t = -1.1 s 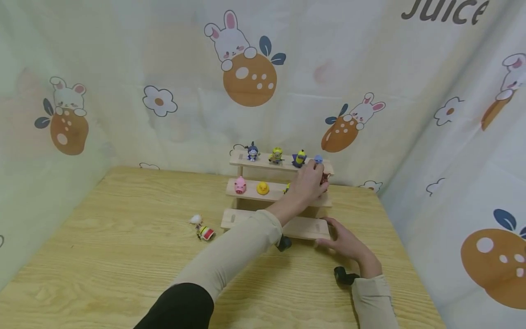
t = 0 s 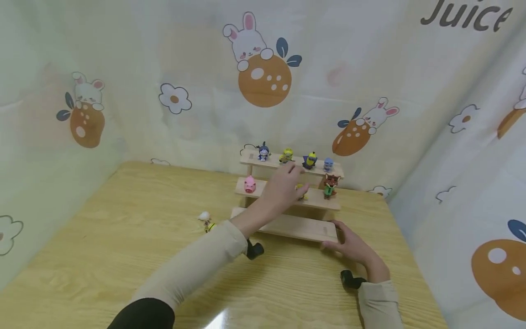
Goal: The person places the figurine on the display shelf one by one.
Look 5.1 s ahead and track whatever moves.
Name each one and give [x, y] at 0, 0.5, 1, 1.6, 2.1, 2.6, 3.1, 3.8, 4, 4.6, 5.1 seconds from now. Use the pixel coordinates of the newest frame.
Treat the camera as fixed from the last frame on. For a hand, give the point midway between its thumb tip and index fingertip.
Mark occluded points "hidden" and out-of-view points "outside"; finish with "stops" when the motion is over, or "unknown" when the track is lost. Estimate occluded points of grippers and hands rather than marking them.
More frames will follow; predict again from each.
small white chicken figurine: [205, 217] [205, 217] [205, 217] [205, 219] [205, 216] [211, 211] [226, 212] [237, 214] [237, 213] [240, 211] [242, 209]
left hand: [313, 178] [243, 188] [216, 207] [220, 219] [219, 215] [226, 209] [240, 210] [249, 213] [250, 211] [253, 210] [254, 209]

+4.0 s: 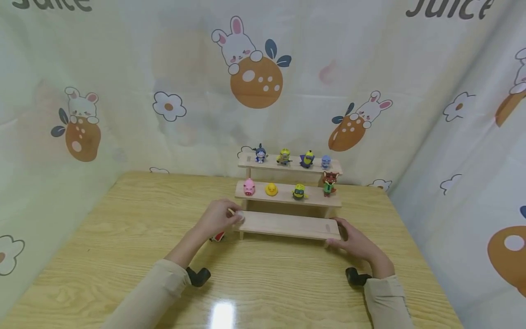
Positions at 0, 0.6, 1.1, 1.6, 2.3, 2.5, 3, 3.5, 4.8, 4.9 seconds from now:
left hand: [251, 213] [253, 212] [254, 210] [253, 209] [248, 204] [237, 203] [221, 225] [223, 228] [227, 226] [228, 225]

